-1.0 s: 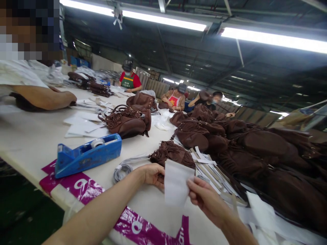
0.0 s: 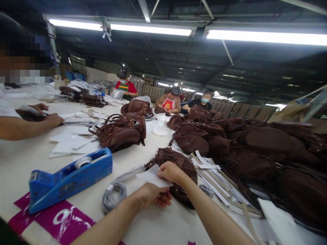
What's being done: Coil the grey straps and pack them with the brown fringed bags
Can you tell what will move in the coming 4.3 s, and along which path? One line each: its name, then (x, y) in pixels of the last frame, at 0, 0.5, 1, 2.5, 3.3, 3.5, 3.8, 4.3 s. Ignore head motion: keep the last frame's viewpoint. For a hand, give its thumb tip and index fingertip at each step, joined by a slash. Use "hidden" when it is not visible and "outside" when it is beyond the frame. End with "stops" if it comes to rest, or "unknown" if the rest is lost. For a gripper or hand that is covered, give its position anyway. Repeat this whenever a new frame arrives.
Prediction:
white wrapping paper sheet: (154, 177) (157, 173) (169, 211) (170, 194) (161, 200) stops
left hand: (170, 186)/(169, 193) (167, 188)/(167, 191) (166, 179)/(165, 184) (162, 188)/(162, 186) (161, 187)/(160, 183) (165, 191)/(163, 185) (166, 192)/(163, 187) (162, 187)/(163, 187)
right hand: (161, 177)/(163, 179) (166, 168)/(167, 171) (177, 207)/(175, 205) (176, 180)/(167, 182) (172, 187)/(169, 185) (169, 186)/(169, 190) (167, 186)/(171, 189) (166, 189)/(165, 185)

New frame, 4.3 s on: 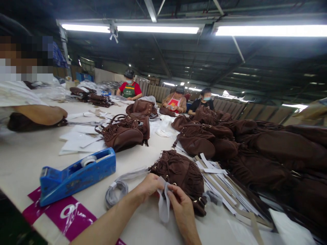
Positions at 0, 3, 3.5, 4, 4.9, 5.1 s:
brown fringed bag: (179, 175) hidden hidden (180, 181) (172, 171) (172, 171)

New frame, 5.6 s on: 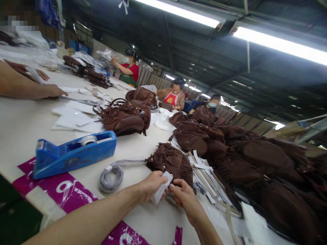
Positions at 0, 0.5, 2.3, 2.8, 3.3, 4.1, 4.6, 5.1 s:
brown fringed bag: (171, 163) (170, 163) (172, 168) (173, 168) (174, 170) (179, 172) stops
white wrapping paper sheet: (162, 187) (161, 186) (177, 200) (166, 194) (159, 196) (165, 194) (172, 185) (175, 176)
left hand: (166, 182)/(167, 181) (169, 178)/(168, 181) (164, 190)/(165, 193) (161, 185)/(159, 184) (154, 190)/(158, 197) (162, 177)/(178, 178) (159, 174)/(170, 169) (159, 174)/(161, 175)
right hand: (169, 182)/(173, 183) (167, 184)/(167, 188) (173, 185)/(170, 185) (171, 185)/(171, 188) (165, 183)/(171, 190) (200, 202)/(196, 205) (188, 189)/(183, 189) (191, 192)/(185, 193)

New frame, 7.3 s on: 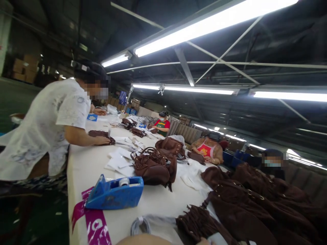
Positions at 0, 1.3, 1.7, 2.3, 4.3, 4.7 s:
brown fringed bag: hidden (148, 156) (142, 153) (141, 152) (137, 153) (140, 155)
coiled grey strap: (141, 227) (154, 176) (139, 171) (130, 166) hidden hidden
brown fringed bag: (155, 171) (155, 171) (163, 165) hidden (192, 182) (192, 182)

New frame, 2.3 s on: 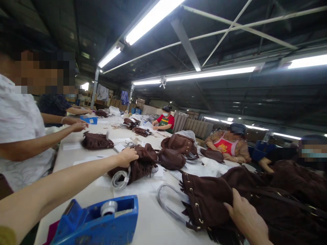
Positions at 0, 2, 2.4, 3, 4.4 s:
brown fringed bag: (141, 157) (133, 159) stops
left hand: (128, 165)/(135, 161) (151, 177)/(151, 172) outside unknown

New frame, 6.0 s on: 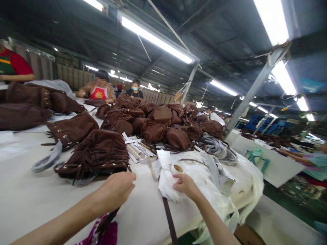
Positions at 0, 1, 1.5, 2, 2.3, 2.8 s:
brown fringed bag: (97, 155) (99, 158) (99, 158) (100, 160) (95, 163) (92, 166)
white tissue strip: (168, 180) (171, 189) outside outside outside outside
left hand: (134, 186)/(134, 192) (173, 192)/(180, 188) (109, 243)/(118, 244) outside outside outside

